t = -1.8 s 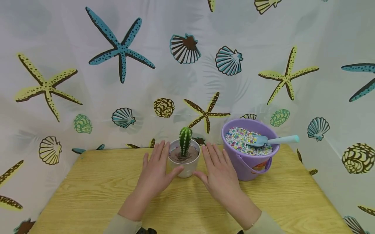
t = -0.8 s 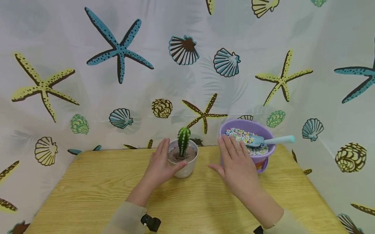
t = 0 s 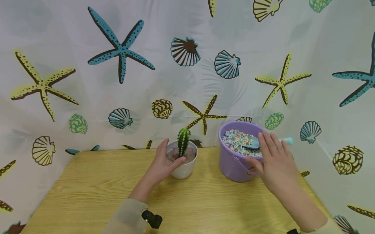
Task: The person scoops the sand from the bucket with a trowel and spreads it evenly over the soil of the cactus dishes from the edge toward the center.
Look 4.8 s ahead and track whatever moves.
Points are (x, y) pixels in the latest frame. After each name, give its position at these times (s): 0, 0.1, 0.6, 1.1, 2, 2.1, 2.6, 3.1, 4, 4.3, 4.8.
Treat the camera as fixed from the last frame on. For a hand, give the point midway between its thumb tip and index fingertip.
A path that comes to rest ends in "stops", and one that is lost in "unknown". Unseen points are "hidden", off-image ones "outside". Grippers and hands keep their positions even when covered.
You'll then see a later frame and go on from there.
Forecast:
cactus in white pot: (182, 159) (182, 159) (182, 159) (181, 160) (181, 166) (181, 167) (180, 171) (181, 173) (182, 176) stops
left hand: (168, 144) (166, 143) (162, 138) (164, 142) (165, 148) (164, 148) (164, 153) (164, 155) (166, 159) (166, 159) (170, 164)
right hand: (237, 143) (240, 142) (254, 141) (261, 140) (268, 139) (268, 139) (267, 137) (264, 138) (259, 136) (259, 139) (257, 141)

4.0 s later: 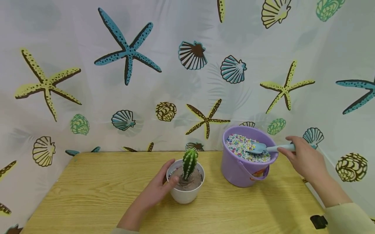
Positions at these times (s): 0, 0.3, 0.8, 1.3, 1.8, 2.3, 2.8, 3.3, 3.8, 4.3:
light blue trowel: (269, 149) (269, 149) (268, 150) (269, 151) (269, 151) (269, 149) (274, 145) (280, 145) (278, 149) (273, 152)
left hand: (169, 162) (169, 162) (173, 167) (175, 169) stops
right hand: (263, 141) (262, 144) (261, 145) (260, 147) (256, 149) (256, 146) (261, 140) (266, 141) (266, 144) (260, 145)

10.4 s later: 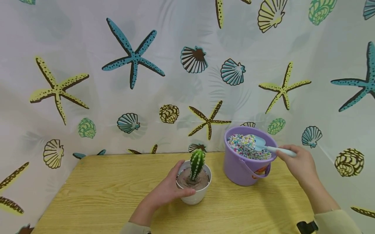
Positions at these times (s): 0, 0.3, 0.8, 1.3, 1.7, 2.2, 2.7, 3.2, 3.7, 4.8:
light blue trowel: (267, 148) (266, 148) (264, 149) (259, 152) (255, 156) (249, 161) (242, 166) (235, 170) (230, 172) (225, 171)
right hand: (258, 146) (257, 146) (256, 146) (252, 149) (248, 153) (243, 157) (236, 163) (231, 167) (227, 168) (220, 167)

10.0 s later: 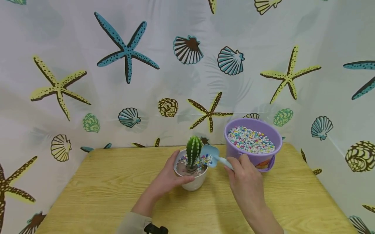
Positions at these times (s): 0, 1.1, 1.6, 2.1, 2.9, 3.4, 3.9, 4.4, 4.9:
light blue trowel: (220, 159) (220, 158) (220, 158) (220, 157) (218, 158) (218, 158) (224, 156) (234, 153) (243, 149)
right hand: (213, 159) (213, 158) (212, 157) (213, 157) (211, 159) (210, 160) (215, 157) (225, 156) (235, 150)

